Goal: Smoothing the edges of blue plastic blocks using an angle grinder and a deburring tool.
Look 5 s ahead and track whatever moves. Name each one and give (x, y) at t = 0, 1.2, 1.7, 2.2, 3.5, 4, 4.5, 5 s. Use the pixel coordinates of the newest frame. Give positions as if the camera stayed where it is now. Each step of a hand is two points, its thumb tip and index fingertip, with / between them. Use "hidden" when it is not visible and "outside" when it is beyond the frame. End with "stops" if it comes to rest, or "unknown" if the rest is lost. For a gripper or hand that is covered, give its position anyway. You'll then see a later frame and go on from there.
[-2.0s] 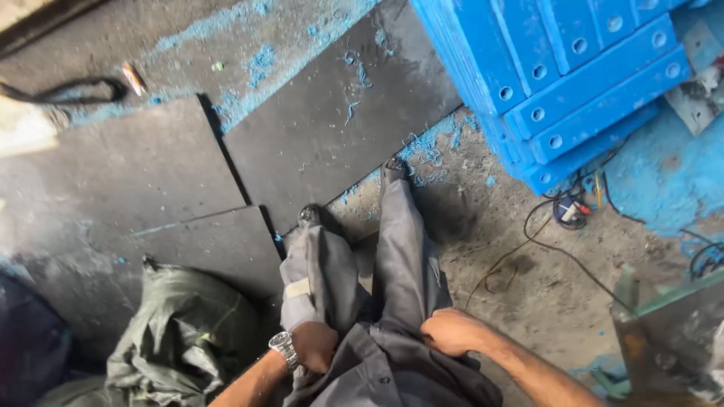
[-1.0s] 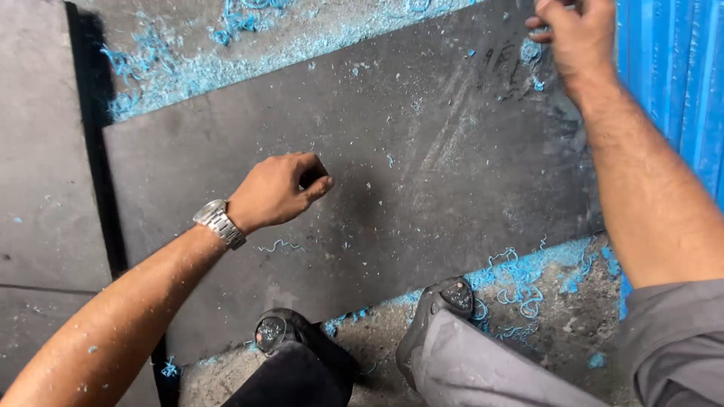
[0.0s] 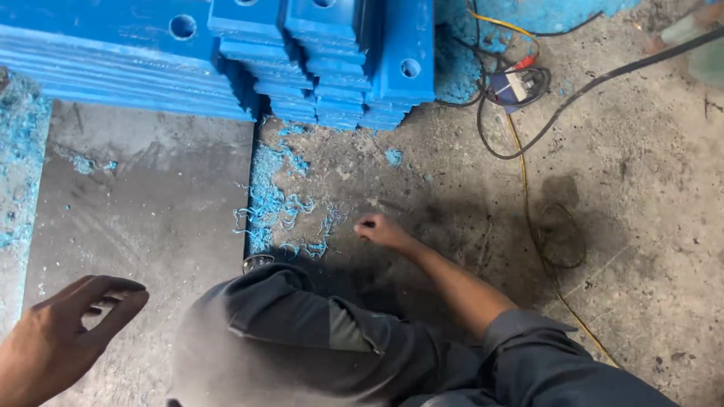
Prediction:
teal and white angle grinder: hidden hidden hidden (351, 124) (246, 216) stops
small deburring tool: hidden hidden hidden hidden outside outside outside (338, 167)
left hand: (141, 300)/(131, 288) (42, 236)/(32, 228) outside/(1, 200) (50, 254)/(49, 244) (73, 253)/(66, 257) (73, 271)/(65, 274) (95, 296)/(87, 296) (112, 355)/(113, 358)

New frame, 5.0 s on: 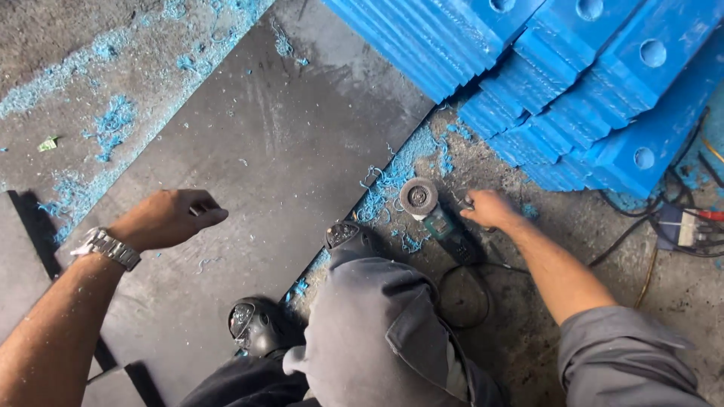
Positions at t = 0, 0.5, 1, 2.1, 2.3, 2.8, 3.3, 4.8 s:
blue plastic block with two holes: (673, 119) (673, 119) (673, 119) (650, 148) (647, 162) (591, 201) (409, 194) (296, 191)
small deburring tool: (463, 202) (456, 226) (456, 226) (456, 226) (456, 226) hidden hidden hidden
left hand: (222, 214)/(212, 214) (226, 213)/(218, 213) (230, 220)/(221, 221) (388, 218)/(375, 214) (391, 230)/(377, 227) (367, 223)/(356, 220) (367, 218)/(369, 177) (254, 263)/(240, 237)
right hand: (461, 212)/(473, 201) (475, 138)/(483, 126) (507, 82)/(527, 58) (605, 200)/(599, 208) (594, 226)/(575, 224) (561, 220)/(539, 202) (404, 198)/(388, 195) (424, 240)/(428, 234)

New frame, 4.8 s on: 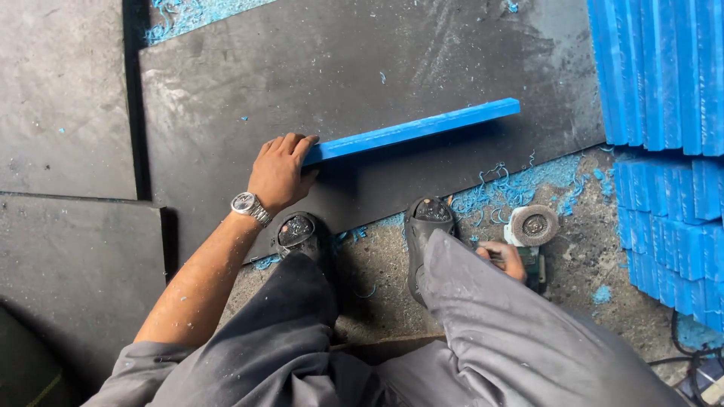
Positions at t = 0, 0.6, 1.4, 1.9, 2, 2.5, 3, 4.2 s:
teal and white angle grinder: (528, 243) (523, 255) (595, 209) (578, 216) (574, 216) (567, 211) (542, 191) (470, 198)
blue plastic block with two holes: (407, 132) (398, 154) (398, 154) (398, 154) (398, 154) (398, 154) (398, 154) (413, 154)
left hand: (313, 176)/(315, 140) (352, 204)/(348, 174) (558, 288)/(526, 244) (525, 305)/(525, 238) (526, 303)/(523, 238) (517, 302)/(511, 240) (386, 233)/(386, 204) (322, 192)/(314, 174)
right hand: (479, 249)/(485, 245) (498, 261)/(532, 261) (589, 226)/(564, 198) (559, 230)/(553, 207) (557, 228)/(552, 211) (541, 224)/(543, 206) (511, 218)/(540, 180) (457, 235)/(481, 192)

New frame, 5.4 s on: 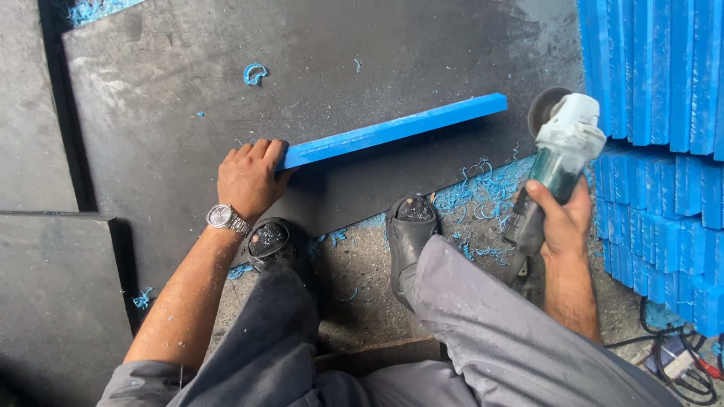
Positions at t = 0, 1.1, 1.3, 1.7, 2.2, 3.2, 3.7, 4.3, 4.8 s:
teal and white angle grinder: (557, 167) (434, 168) (466, 166) (370, 187) (340, 192) (396, 193) (406, 188) (349, 196) (420, 186)
blue plastic block with two holes: (390, 131) (427, 111) (424, 115) (426, 108) (425, 109) (418, 111) stops
left hand: (290, 169)/(280, 152) (319, 167)/(309, 142) (316, 168)/(309, 142) (304, 167)/(302, 140) (301, 168)/(297, 140) stops
right hand: (524, 185)/(546, 164) (428, 213)/(446, 160) (445, 207)/(459, 162) (380, 234)/(386, 170) (357, 242)/(356, 170) (400, 245)/(402, 176) (415, 236)/(419, 174) (364, 246)/(361, 176) (420, 237)/(425, 175)

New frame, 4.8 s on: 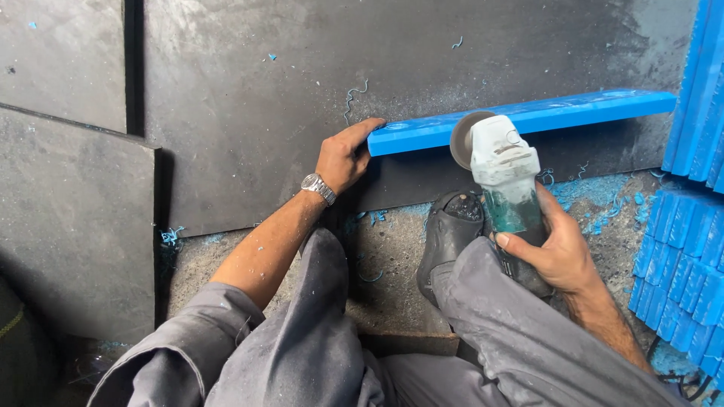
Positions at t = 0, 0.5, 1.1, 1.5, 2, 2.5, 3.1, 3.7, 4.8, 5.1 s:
teal and white angle grinder: (507, 190) (586, 193) (560, 190) (697, 183) (630, 213) (624, 208) (640, 208) (714, 229) (707, 197) (684, 200)
blue plastic block with two holes: (523, 118) (516, 124) (506, 129) (507, 127) (537, 122) (418, 96) outside (660, 10) outside outside
left hand: (372, 146)/(382, 119) (368, 148)/(383, 121) (365, 150)/(384, 122) (366, 149)/(384, 123) (402, 153)/(428, 122) (407, 126)/(419, 78) outside (613, 85)/(674, 16) (588, 64)/outside (592, 57)/outside
right hand: (497, 240)/(511, 180) (561, 232)/(576, 192) (546, 235)/(576, 182) (667, 202)/(677, 182) (617, 228)/(601, 208) (608, 225)/(599, 200) (611, 238)/(611, 191) (647, 258)/(689, 199) (626, 225)/(666, 188) (608, 231)/(657, 187)

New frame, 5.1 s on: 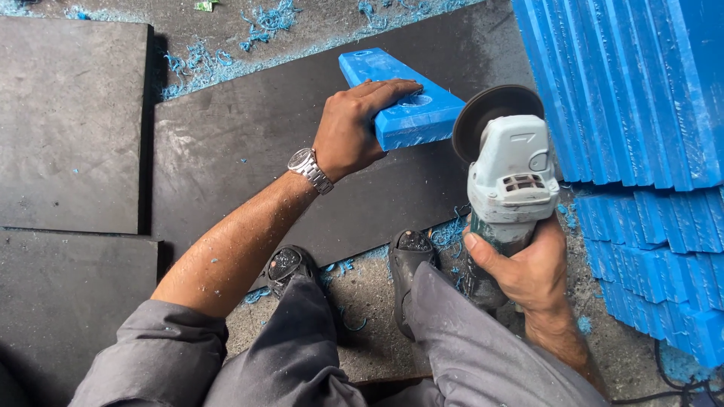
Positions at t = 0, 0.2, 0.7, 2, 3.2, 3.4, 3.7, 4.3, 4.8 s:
teal and white angle grinder: (509, 203) (514, 202) (515, 197) (534, 212) (553, 235) (535, 242) (516, 231) (493, 221) (486, 195)
blue plastic block with two holes: (398, 95) (400, 94) (405, 96) (405, 102) (378, 111) (298, 119) (264, 131) (304, 148) (335, 174)
left hand: (411, 131)/(417, 85) (409, 125)/(417, 82) (414, 127)/(423, 84) (415, 138)/(424, 95) (363, 157)/(377, 127) (270, 166)/(244, 143) (208, 213)/(183, 201) (293, 175)/(280, 160) (319, 190)/(316, 173)
right hand: (471, 239)/(492, 200) (468, 241)/(489, 203) (470, 242)/(486, 204) (490, 248)/(501, 206) (535, 264)/(539, 223) (518, 267)/(523, 229) (501, 254)/(505, 227) (475, 243)/(484, 217) (471, 213)/(486, 191)

